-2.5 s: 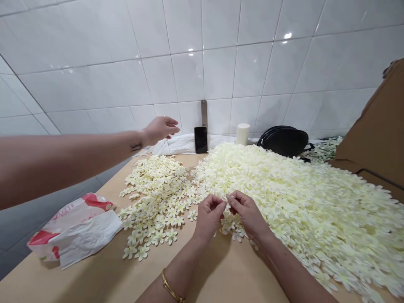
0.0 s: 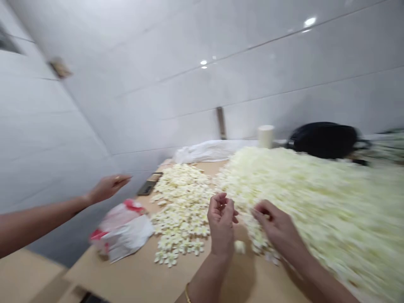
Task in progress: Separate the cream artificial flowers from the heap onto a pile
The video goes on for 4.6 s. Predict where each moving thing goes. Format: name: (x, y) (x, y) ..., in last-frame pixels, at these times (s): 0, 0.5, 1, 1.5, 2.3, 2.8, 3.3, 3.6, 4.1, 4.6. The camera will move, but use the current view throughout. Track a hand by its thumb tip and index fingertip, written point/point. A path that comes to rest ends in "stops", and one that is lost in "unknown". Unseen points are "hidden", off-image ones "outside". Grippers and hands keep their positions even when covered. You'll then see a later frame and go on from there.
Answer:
cream artificial flower: hidden hidden hidden (252, 221) (253, 221) (240, 249) hidden hidden hidden hidden
left hand: (231, 199)/(225, 198) (166, 203)/(167, 204) (255, 222)/(254, 227) (258, 222)/(255, 227) (258, 223)/(253, 231) (231, 220)/(233, 228) (244, 240)/(243, 237) (257, 215)/(251, 217) (257, 213)/(252, 210) (260, 209)/(256, 218)

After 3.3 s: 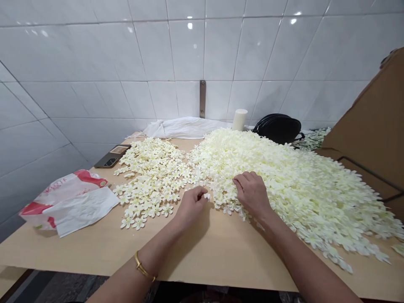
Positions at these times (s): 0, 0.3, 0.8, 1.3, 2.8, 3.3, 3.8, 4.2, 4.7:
left hand: (208, 200)/(208, 198) (222, 180)/(216, 181) (221, 179)/(218, 177) (224, 176)/(221, 183) (207, 172)/(208, 174) (219, 171)/(217, 175) (227, 175)/(223, 180) (224, 175)/(220, 173) (220, 173)/(217, 177)
right hand: (235, 180)/(234, 184) (232, 174)/(239, 186) (237, 166)/(234, 172) (223, 174)/(221, 172) (221, 180)/(216, 172) (215, 167)/(219, 173) (222, 169)/(230, 182) (223, 172)/(229, 182) (219, 174)/(220, 168)

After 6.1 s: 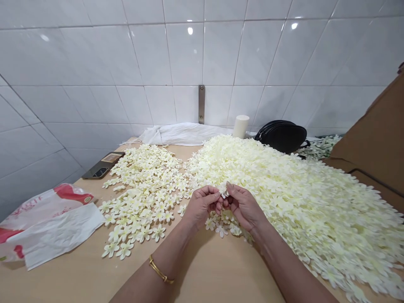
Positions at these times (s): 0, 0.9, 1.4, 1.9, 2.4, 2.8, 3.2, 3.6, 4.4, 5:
left hand: (224, 194)/(219, 194) (224, 193)/(219, 195) (220, 189)/(215, 195) (212, 187)/(209, 191) (208, 193)/(208, 194) (213, 190)/(216, 197) (226, 197)/(222, 199) (223, 194)/(218, 197) (228, 198)/(222, 197) (222, 196)/(220, 197)
right hand: (226, 184)/(227, 195) (223, 186)/(226, 195) (221, 187)/(226, 202) (229, 184)/(229, 191) (221, 198)/(224, 203) (236, 187)/(234, 195) (228, 189)/(227, 196) (219, 193)/(220, 195) (225, 185)/(229, 202) (226, 190)/(223, 184)

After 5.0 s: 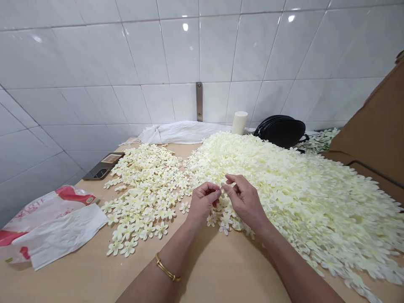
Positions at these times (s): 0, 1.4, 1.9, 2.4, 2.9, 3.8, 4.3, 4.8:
right hand: (227, 185)/(224, 180) (226, 185)/(225, 193) (220, 187)/(222, 195) (226, 180)/(236, 198) (225, 181)/(230, 197) (224, 187)/(225, 194) (226, 182)/(230, 196) (228, 179)/(229, 192)

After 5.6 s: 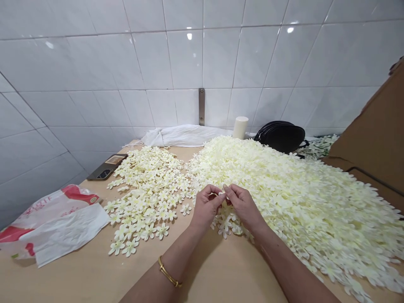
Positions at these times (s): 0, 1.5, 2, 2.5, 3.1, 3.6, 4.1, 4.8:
left hand: (229, 193)/(222, 197) (228, 193)/(222, 196) (230, 195)/(223, 198) (230, 196)/(223, 200) (222, 193)/(216, 194) (222, 194)/(218, 188) stops
right hand: (223, 186)/(230, 200) (225, 186)/(230, 200) (227, 182)/(235, 201) (227, 182)/(235, 201) (233, 184)/(236, 191) (235, 180)/(237, 192) (231, 187)/(232, 180) (222, 191)/(221, 197)

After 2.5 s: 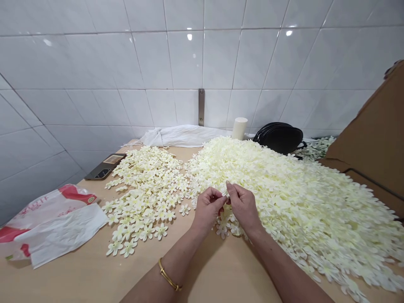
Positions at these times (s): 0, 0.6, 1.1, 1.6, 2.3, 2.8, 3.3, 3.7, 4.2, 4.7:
left hand: (229, 197)/(222, 201) (222, 193)/(216, 195) (222, 194)/(217, 188) (223, 195)/(216, 187) (225, 197)/(219, 188) (204, 185)/(203, 183) (188, 223)/(195, 211) (209, 203)/(212, 189) (188, 198)/(193, 201) (204, 208)/(201, 206)
right hand: (227, 183)/(234, 201) (233, 184)/(235, 192) (234, 180)/(237, 192) (231, 188)/(232, 181) (222, 191)/(221, 197) (223, 190)/(221, 192) (203, 209)/(200, 197) (210, 196)/(207, 187) (207, 202)/(204, 194) (237, 215)/(226, 207)

